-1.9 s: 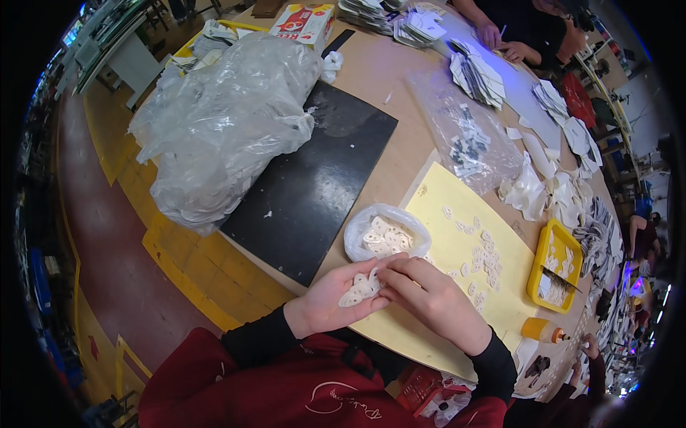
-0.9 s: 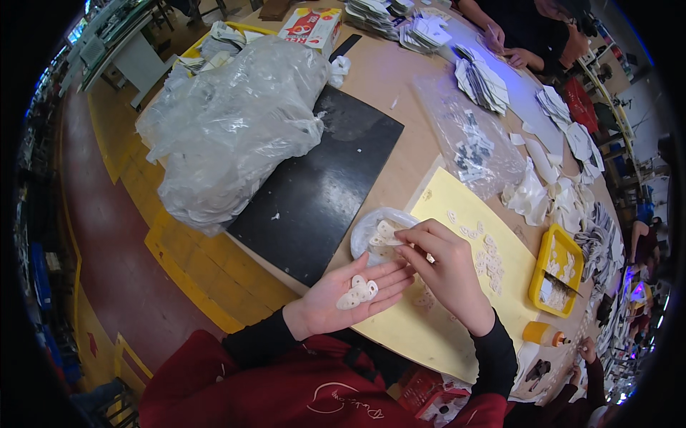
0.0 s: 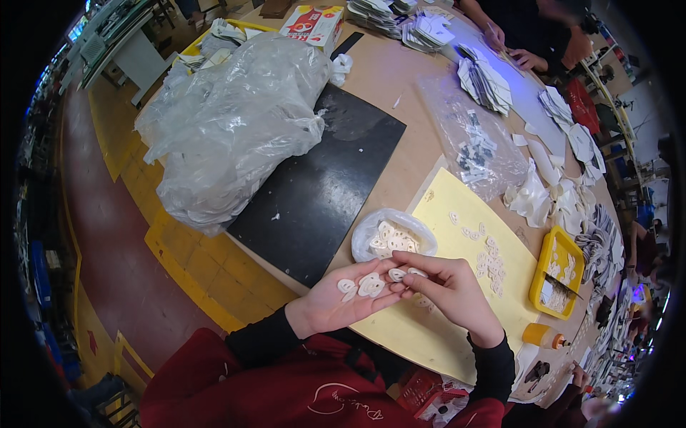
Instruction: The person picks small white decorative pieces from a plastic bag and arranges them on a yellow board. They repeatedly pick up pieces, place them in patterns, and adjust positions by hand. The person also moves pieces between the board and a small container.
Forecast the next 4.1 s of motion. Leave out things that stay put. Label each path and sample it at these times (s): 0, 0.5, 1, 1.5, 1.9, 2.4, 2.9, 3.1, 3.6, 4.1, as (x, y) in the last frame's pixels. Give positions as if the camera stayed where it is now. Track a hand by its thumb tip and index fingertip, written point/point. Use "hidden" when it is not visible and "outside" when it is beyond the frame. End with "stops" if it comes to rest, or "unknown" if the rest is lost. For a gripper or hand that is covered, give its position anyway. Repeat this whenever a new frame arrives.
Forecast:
handful of small white oval pieces: (368, 286) (359, 299) (365, 300) (363, 300) (361, 300) (359, 301) (362, 288) (359, 294) (351, 266) hidden
left hand: (369, 261)/(405, 261) (369, 266)/(399, 275) (379, 262)/(409, 274) (377, 256)/(411, 269) (374, 255)/(411, 271) (375, 256)/(415, 269) (381, 248)/(420, 256) (377, 252)/(410, 259) (343, 218)/(379, 211) (401, 240)/(413, 218)
right hand: (406, 278)/(393, 256) (389, 288)/(382, 259) (393, 294)/(391, 281) (382, 302)/(377, 284) (406, 265)/(405, 250) (393, 309)/(385, 291) (382, 325)/(365, 310) (391, 299)/(382, 284) (441, 268)/(446, 244) (470, 306)/(504, 273)

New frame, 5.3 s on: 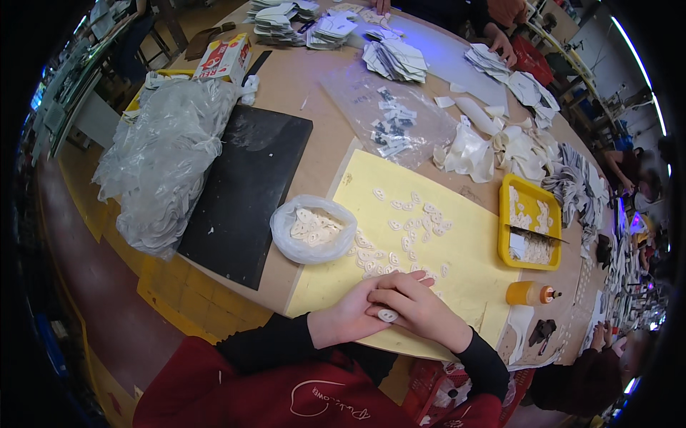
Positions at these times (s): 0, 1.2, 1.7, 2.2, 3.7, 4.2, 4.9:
handful of small white oval pieces: (387, 315) (351, 293) (314, 293) (300, 260) (294, 259) (311, 250) (300, 260)
left hand: (395, 272)/(422, 276) (342, 263)/(369, 266) (299, 259)/(335, 254) (274, 222)/(311, 213) (273, 208)/(316, 197) (285, 220)/(319, 211) (274, 218)/(312, 212)
right hand: (376, 316)/(371, 300) (369, 270)/(366, 260) (343, 257)/(339, 248) (302, 247)/(289, 222) (306, 255)/(290, 233) (320, 224)/(310, 211) (303, 238)/(292, 219)

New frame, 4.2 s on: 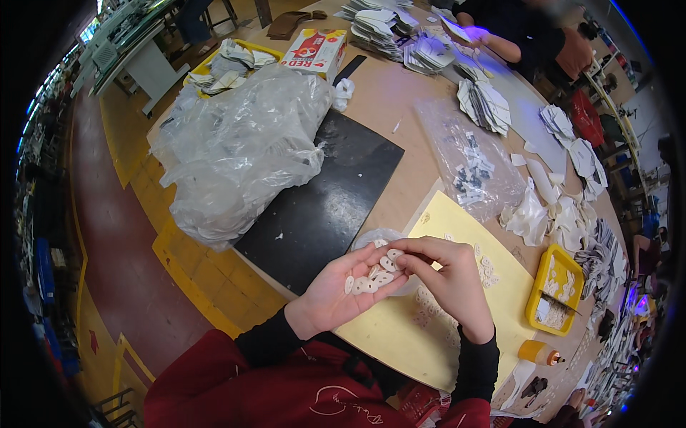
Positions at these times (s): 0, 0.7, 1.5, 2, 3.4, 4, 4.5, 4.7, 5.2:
handful of small white oval pieces: (373, 275) (361, 282) (341, 274) (351, 284) (319, 278) hidden hidden hidden hidden
left hand: (364, 245)/(398, 245) (353, 241)/(393, 245) (332, 231)/(370, 224) (353, 233)/(394, 232) (317, 234)/(338, 215) (375, 274)/(401, 273) (416, 290)/(439, 293) (366, 246)/(400, 254) (339, 206)/(396, 216)
right hand: (402, 261)/(395, 246) (385, 271)/(380, 252) (403, 264)/(401, 248) (374, 283)/(370, 266) (431, 305)/(444, 280) (445, 308)/(446, 297) (440, 333)/(437, 323) (454, 324)/(452, 315) (449, 318)/(446, 310)

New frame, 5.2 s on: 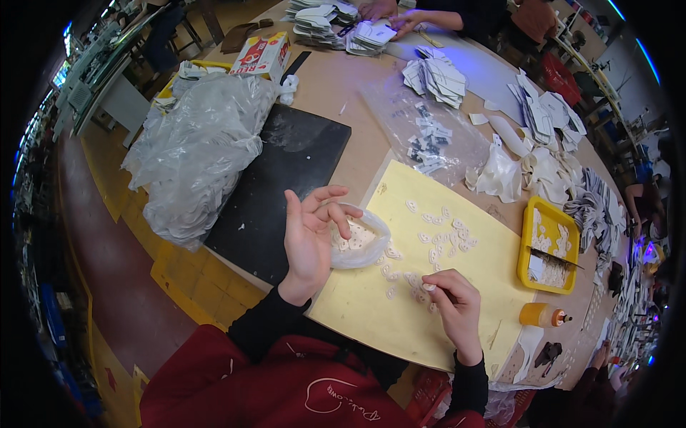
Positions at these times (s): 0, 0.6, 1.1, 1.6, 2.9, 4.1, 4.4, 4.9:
handful of small white oval pieces: hidden hidden (425, 290) (398, 276) (381, 192) (365, 191) (357, 197) (348, 180)
left hand: (284, 186)/(344, 189) (385, 262)/(416, 264) (355, 229)/(358, 229) (336, 260)/(340, 260) (375, 156)/(411, 173) (351, 146)/(395, 170) (352, 149)/(396, 177) (340, 130)/(386, 150)
right hand: (429, 289)/(423, 281) (437, 293)/(441, 272) (428, 303)/(465, 273) (403, 288)/(408, 274) (389, 198)/(391, 175) (373, 195)/(372, 171) (368, 201)/(370, 185) (358, 233)/(358, 219)

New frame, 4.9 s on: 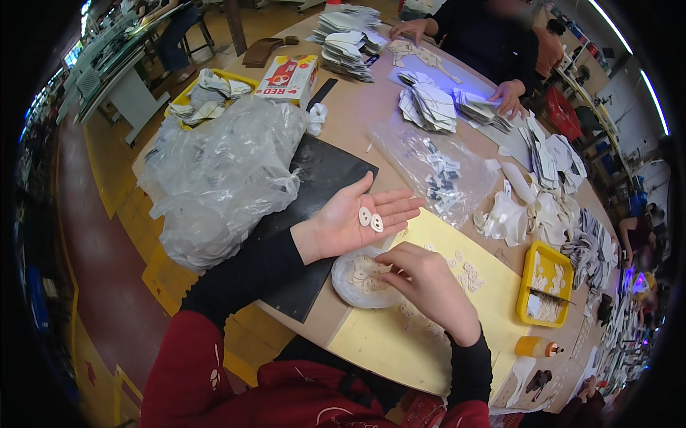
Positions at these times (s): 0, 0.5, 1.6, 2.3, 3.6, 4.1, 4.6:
handful of small white oval pieces: (464, 271) (464, 271) hidden (366, 225) (374, 217) (369, 218) (380, 223)
left hand: (369, 171)/(410, 194) (401, 210)/(429, 255) (398, 211)/(422, 234) (374, 196)/(389, 199) (382, 191)/(411, 198) (374, 190)/(403, 195) (383, 196)/(406, 205)
right hand: (383, 275)/(383, 261) (458, 297)/(469, 271) (461, 278)/(460, 280) (369, 215)/(365, 208) (412, 211)/(408, 200) (385, 235)/(385, 215) (403, 214)/(398, 207)

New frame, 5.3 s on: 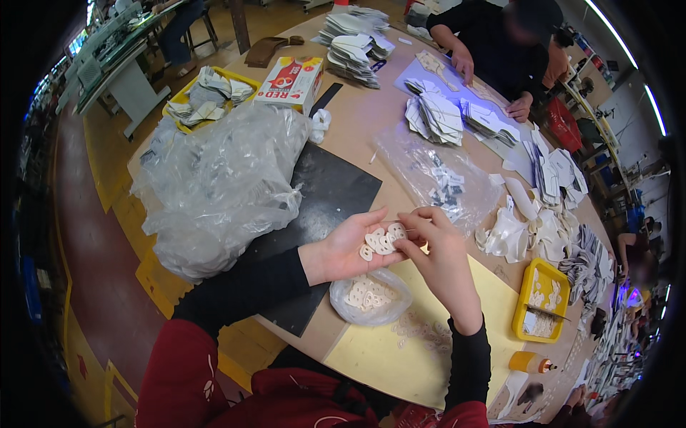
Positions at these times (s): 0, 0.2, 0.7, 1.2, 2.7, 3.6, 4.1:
handful of small white oval pieces: (382, 241) (377, 240) (375, 235) (378, 241) (375, 240) (368, 241) (367, 254)
right hand: (400, 241)/(401, 222) (402, 240)/(402, 229) (390, 264)/(389, 244) (405, 236)/(400, 226) (407, 248)/(412, 244) (396, 244)/(399, 234) (365, 261)/(369, 230)

